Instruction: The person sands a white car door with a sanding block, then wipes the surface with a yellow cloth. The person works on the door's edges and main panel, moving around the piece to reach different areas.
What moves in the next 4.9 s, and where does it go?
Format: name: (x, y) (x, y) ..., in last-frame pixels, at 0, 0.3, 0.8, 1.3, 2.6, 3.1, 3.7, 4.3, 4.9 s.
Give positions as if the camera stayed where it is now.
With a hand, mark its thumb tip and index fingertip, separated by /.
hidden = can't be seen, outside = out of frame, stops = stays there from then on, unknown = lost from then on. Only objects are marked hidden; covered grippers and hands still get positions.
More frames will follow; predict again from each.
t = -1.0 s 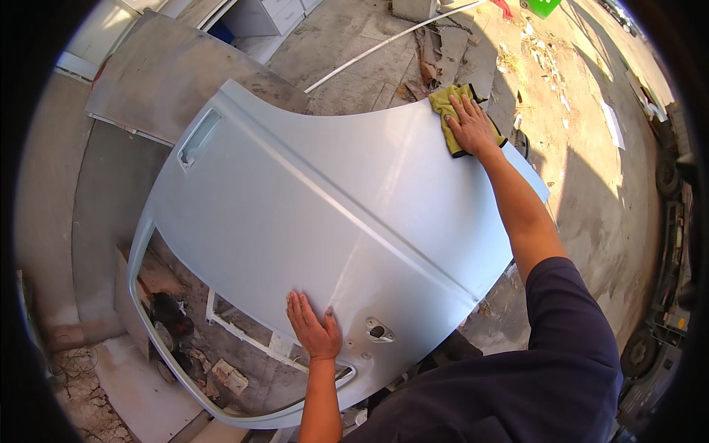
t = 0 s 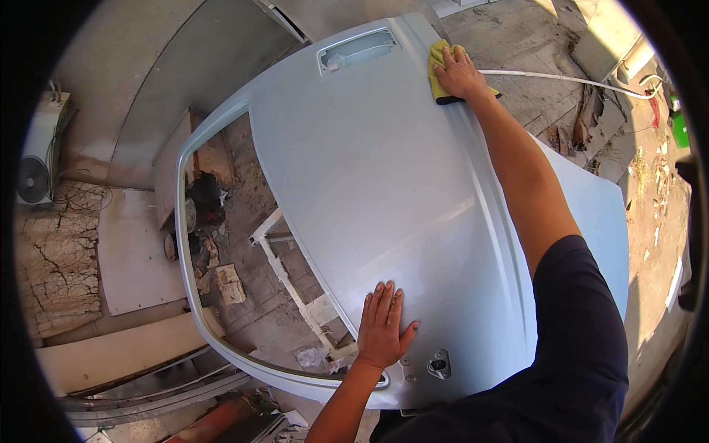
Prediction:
yellow cloth with black trim: (446, 71) (492, 127) (617, 229) (612, 308) (492, 374) (327, 378) (424, 390) (311, 177) (328, 231)
left hand: (416, 322)/(400, 291) (410, 319)/(395, 288) (400, 315)/(388, 284) (403, 308)/(392, 278) (291, 351)/(285, 334) (278, 364)/(272, 351) (273, 370)/(266, 359) (276, 401)/(265, 393) (278, 398)/(267, 390)
right hand: (437, 66)/(448, 48) (488, 127)/(490, 103) (613, 242)/(622, 229) (603, 309)/(614, 309) (492, 388)/(502, 373) (330, 396)/(320, 391) (435, 390)/(429, 380) (299, 184)/(293, 168) (337, 256)/(331, 239)

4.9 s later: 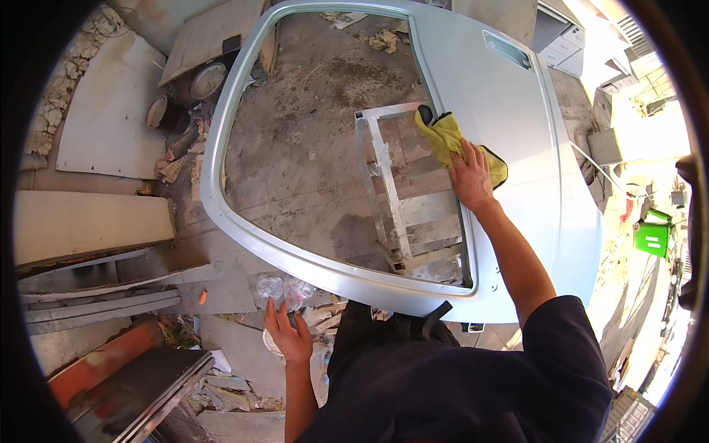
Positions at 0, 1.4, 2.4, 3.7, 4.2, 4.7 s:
yellow cloth with black trim: (456, 145) (428, 187) (423, 12) (252, 311) (301, 395) (274, 375)
left hand: (295, 316)/(284, 303) (307, 264)/(275, 235) (290, 281)/(278, 273) (273, 314)/(254, 300) (304, 388)/(300, 386) (283, 372)/(273, 367)
right hand: (452, 168)/(453, 153) (443, 181)/(446, 160) (426, 24)/(421, 14) (275, 327)/(255, 308) (397, 300)/(391, 296) (411, 308)/(408, 307)

